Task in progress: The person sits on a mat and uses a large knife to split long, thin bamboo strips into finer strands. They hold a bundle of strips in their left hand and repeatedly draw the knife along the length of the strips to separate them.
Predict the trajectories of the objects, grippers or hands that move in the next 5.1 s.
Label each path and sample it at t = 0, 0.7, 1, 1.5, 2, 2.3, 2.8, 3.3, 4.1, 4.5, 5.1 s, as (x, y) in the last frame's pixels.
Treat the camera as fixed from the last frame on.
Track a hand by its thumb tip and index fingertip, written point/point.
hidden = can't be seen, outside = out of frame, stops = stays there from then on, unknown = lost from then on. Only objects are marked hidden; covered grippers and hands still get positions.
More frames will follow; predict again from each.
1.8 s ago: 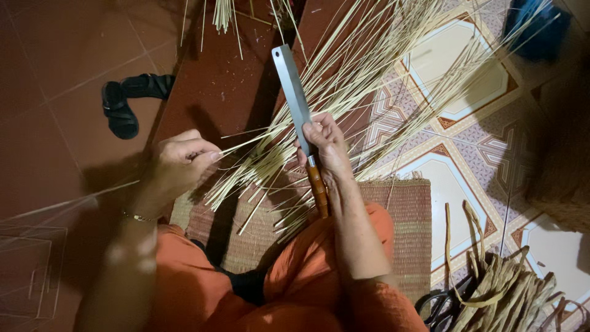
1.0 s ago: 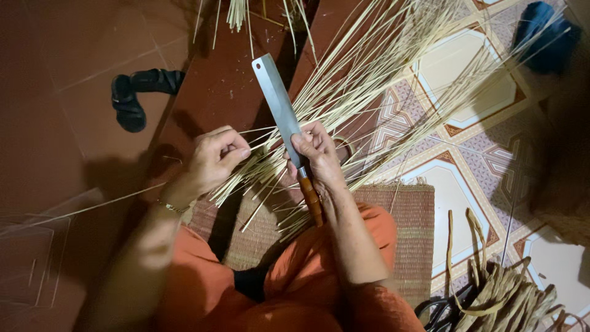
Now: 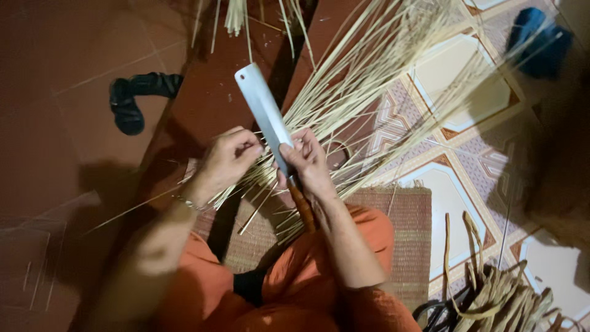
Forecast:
large knife with wooden handle: (280, 148) (306, 137) (314, 133) (344, 127) (280, 147) (298, 141) (359, 127) (291, 146) (283, 148) (272, 150) (287, 142)
long thin bamboo strip: (262, 150) (247, 156) (238, 156) (223, 157) (247, 158) (242, 161) (216, 168) (210, 163) (207, 171) (200, 182) (199, 187)
left hand: (256, 150)/(253, 152) (247, 157)/(243, 157) (236, 159)/(233, 163) (221, 160)/(223, 156) (258, 155)/(256, 156) (253, 159)/(249, 160) (225, 163)/(225, 166) (254, 142)/(253, 142) (252, 145)/(254, 144) (253, 150)/(253, 148) (260, 157)/(261, 154)
right hand: (284, 146)/(288, 141) (308, 136)/(312, 132) (320, 132)/(322, 129) (347, 125)/(351, 124) (285, 148)/(289, 141) (301, 141)/(304, 138) (361, 126)/(364, 130) (296, 144)/(292, 132) (286, 145)/(281, 132) (275, 152)/(276, 142) (288, 144)/(290, 137)

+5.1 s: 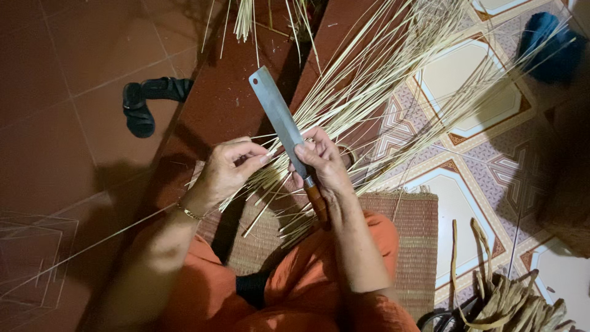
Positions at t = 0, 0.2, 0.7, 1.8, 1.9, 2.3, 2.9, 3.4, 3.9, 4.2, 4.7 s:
large knife with wooden handle: (293, 146) (280, 151) (301, 143) (297, 146) (280, 154) (296, 145) (335, 132) (322, 135) (274, 158) (289, 147) (281, 151)
long thin bamboo strip: (205, 188) (202, 188) (197, 184) (198, 185) (201, 185) (195, 182) (182, 184) (178, 184) (179, 203) (175, 210) (176, 212)
left hand: (266, 160)/(267, 157) (264, 157)/(263, 156) (254, 163)/(255, 160) (254, 160)/(256, 156) (261, 157)/(259, 157) (254, 159)/(251, 160) (237, 165)/(234, 166) (242, 154)/(244, 154) (256, 154)/(252, 157) (260, 156)/(260, 162) (264, 154)/(267, 155)
right hand: (294, 147)/(296, 140) (287, 152)/(290, 143) (307, 143)/(311, 138) (300, 143)/(306, 139) (285, 150)/(289, 145) (302, 142)/(305, 139) (338, 132)/(342, 129) (324, 136)/(322, 126) (279, 158)/(280, 148) (292, 151)/(289, 136) (286, 154)/(282, 135)

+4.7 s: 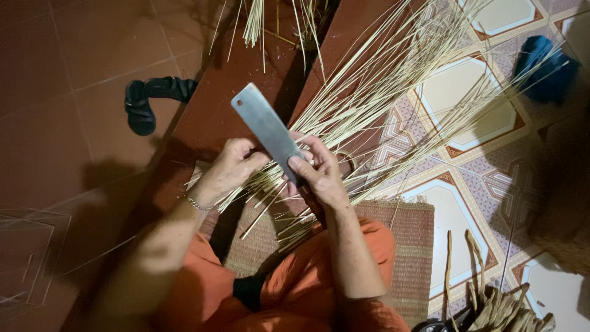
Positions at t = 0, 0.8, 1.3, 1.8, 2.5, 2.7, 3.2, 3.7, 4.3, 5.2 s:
large knife with wooden handle: (287, 155) (276, 162) (286, 158) (288, 156) (287, 154) (290, 151) (329, 139) (283, 157) (411, 135) (260, 164)
long thin bamboo strip: (180, 212) (180, 210) (172, 220) (174, 220) (172, 221) (170, 222) (171, 224) (174, 214) (189, 159) (190, 196)
left hand: (268, 157)/(271, 158) (272, 162)/(275, 158) (269, 166)/(269, 173) (264, 165)/(265, 169) (263, 160)/(262, 168) (263, 158)/(264, 165) (265, 160)/(268, 164) (263, 155)/(260, 154) (206, 160)/(209, 160) (252, 160)/(256, 157)
right hand: (292, 158)/(288, 138) (286, 166)/(287, 156) (299, 160)/(297, 145) (297, 163)/(296, 132) (294, 161)/(299, 129) (296, 160)/(299, 128) (330, 141)/(330, 126) (288, 156)/(283, 143) (414, 129)/(411, 116) (268, 164)/(265, 154)

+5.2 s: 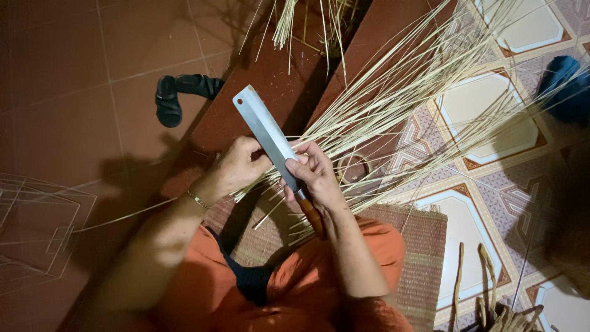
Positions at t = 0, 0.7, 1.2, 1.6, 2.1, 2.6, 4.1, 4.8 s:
large knife with wooden handle: (282, 160) (319, 148) (335, 143) (354, 137) (290, 157) (325, 142) (332, 145) (314, 143)
long thin bamboo strip: (212, 186) (190, 186) (191, 180) (183, 173) (191, 184) (187, 179) (168, 154) (185, 55)
left hand: (274, 156)/(278, 154) (244, 169)/(244, 168) (233, 171)/(235, 170) (224, 166)/(230, 162) (268, 157)/(268, 154) (251, 157)/(249, 159) (259, 140)/(257, 139) (258, 113)/(268, 114)
right hand: (290, 161)/(287, 151) (321, 147)/(323, 145) (338, 143)/(340, 140) (355, 136)/(357, 136) (295, 156)/(296, 153) (328, 142)/(331, 139) (333, 136)/(331, 126) (321, 144)/(313, 129)

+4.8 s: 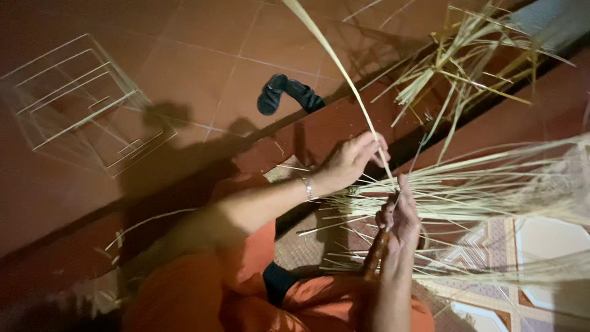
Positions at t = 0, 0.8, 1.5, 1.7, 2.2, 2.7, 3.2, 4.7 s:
large knife with wooden handle: (398, 192) (436, 225) (375, 192) (387, 195) (409, 197) (371, 196) (394, 196) (384, 197)
long thin bamboo strip: (343, 72) (450, 171) (466, 195) (450, 192) (420, 190) (427, 190) (420, 190) (382, 184)
left hand: (374, 145)/(380, 149) (362, 163)/(365, 163) (358, 175)/(353, 174) (356, 175)/(352, 174) (335, 170)/(333, 170) (351, 179)/(348, 177) (346, 179)/(343, 178) (348, 183)/(346, 182)
right hand: (406, 196)/(403, 179) (441, 212)/(448, 189) (382, 189)/(380, 184) (389, 191)/(388, 187) (412, 192)/(413, 191) (375, 195)/(377, 189) (397, 193)/(398, 191) (388, 193)/(389, 190)

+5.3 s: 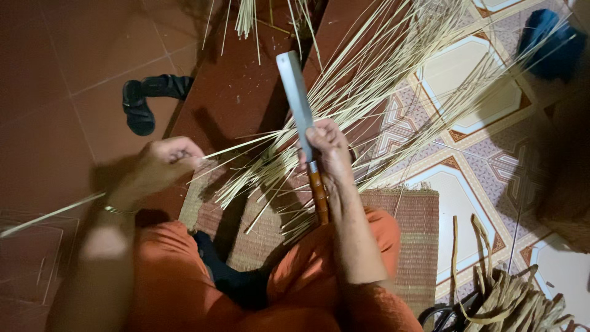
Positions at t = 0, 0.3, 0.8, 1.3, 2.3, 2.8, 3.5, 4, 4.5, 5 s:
large knife with wooden handle: (306, 135) (296, 137) (293, 141) (337, 131) (379, 131) (350, 134) (370, 133) (426, 145) (443, 157) (465, 171)
long thin bamboo strip: (230, 148) (251, 146) (234, 152) (209, 152) (163, 151) (250, 164) (210, 163) (246, 142) hidden hidden
left hand: (200, 163)/(201, 162) (216, 163)/(218, 160) (221, 159)/(221, 161) (180, 161)/(181, 163) (135, 157)/(136, 154) (219, 175)/(226, 158) (206, 168)/(211, 171) (240, 149)/(245, 148) unknown
right hand: (308, 128)/(311, 127) (297, 131)/(301, 128) (294, 137)/(300, 132) (339, 126)/(345, 123) (384, 125)/(387, 124) (355, 129)/(360, 125) (373, 125)/(375, 127) (440, 138)/(437, 136) (461, 148)/(456, 148) (487, 166)/(480, 163)

